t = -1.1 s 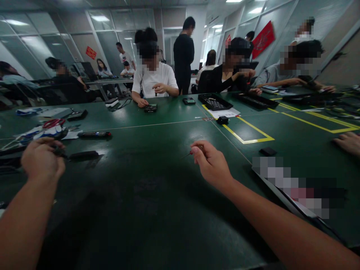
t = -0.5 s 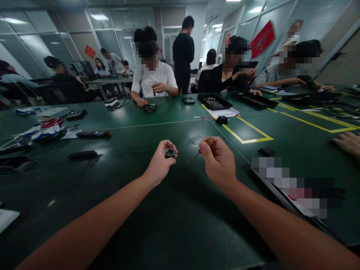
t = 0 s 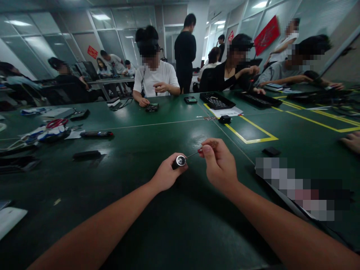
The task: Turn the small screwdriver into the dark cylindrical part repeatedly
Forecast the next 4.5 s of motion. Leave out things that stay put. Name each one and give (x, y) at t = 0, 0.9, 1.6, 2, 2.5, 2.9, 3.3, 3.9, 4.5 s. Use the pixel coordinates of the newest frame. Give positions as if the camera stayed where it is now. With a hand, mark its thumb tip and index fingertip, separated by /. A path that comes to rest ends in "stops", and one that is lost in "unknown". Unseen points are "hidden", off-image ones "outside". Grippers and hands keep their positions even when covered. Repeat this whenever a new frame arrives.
small red-handled screwdriver: (199, 151) (198, 149) (195, 154) (195, 157) (194, 153) (194, 153) (203, 146) (192, 153) (194, 151)
left hand: (188, 166)/(187, 160) (188, 166)/(187, 159) (186, 164)/(185, 160) (185, 164)/(184, 159) (184, 164)/(183, 158) (184, 163)/(184, 154) (182, 160)/(183, 154) stops
right hand: (205, 145)/(201, 146) (203, 143)/(200, 146) (199, 150)/(197, 151) (200, 149)/(194, 149) (199, 148)/(196, 148) (199, 149)/(195, 149) (209, 135)/(205, 143) (194, 149)/(193, 150) (197, 148)/(195, 150)

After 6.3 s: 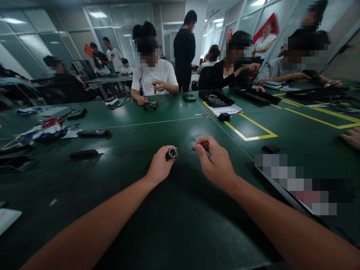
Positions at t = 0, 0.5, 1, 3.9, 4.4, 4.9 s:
small red-handled screwdriver: (194, 149) (195, 146) (202, 141) (195, 147) stops
dark cylindrical part with silver rim: (171, 154) (169, 153) (192, 164) hidden hidden hidden
left hand: (175, 157)/(177, 150) (174, 155)/(175, 151) (194, 168)/(197, 164) unknown
right hand: (196, 145)/(195, 147) (198, 144)/(197, 145) (207, 138)/(205, 138) (198, 145)/(197, 146) stops

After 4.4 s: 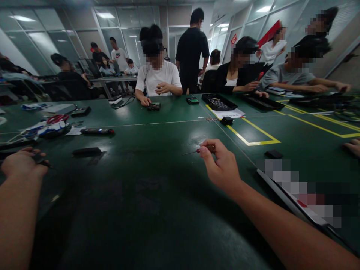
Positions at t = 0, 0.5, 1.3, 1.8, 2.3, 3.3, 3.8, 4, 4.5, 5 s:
small red-handled screwdriver: (199, 151) (199, 151) (200, 151) (202, 146) (202, 153) (194, 154) (196, 155) (195, 158) (196, 158) (196, 153)
dark cylindrical part with silver rim: hidden hidden (114, 141) (174, 156) (179, 161) (178, 159) (177, 162) (179, 162) (178, 162) (177, 160)
right hand: (201, 148)/(200, 148) (201, 148)/(200, 149) (202, 148)/(200, 148) (203, 146)/(203, 143) (206, 148)/(204, 147) (197, 153)/(195, 150) (202, 150)/(196, 149) (201, 149)/(195, 157) (201, 149)/(196, 155) (204, 148)/(198, 147)

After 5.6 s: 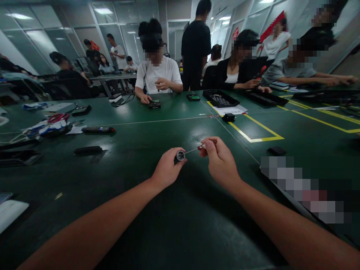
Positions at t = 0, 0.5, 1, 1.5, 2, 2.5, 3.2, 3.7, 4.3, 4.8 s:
small red-handled screwdriver: (201, 147) (201, 146) (193, 152) (198, 149) (197, 148) (197, 148) (198, 150) (201, 147) stops
right hand: (207, 139)/(203, 143) (207, 138)/(203, 143) (198, 149)/(192, 153) (200, 145)/(199, 144) (203, 144)/(199, 143) (203, 144)/(199, 144) (202, 143)/(199, 149) (207, 138)/(204, 143) stops

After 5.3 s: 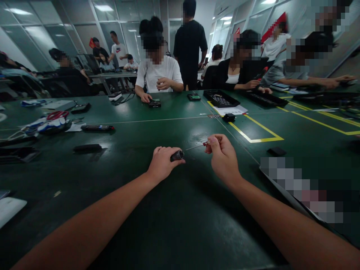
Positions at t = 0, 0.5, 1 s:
left hand: (185, 161)/(182, 154) (185, 161)/(181, 153) (181, 155)/(179, 147)

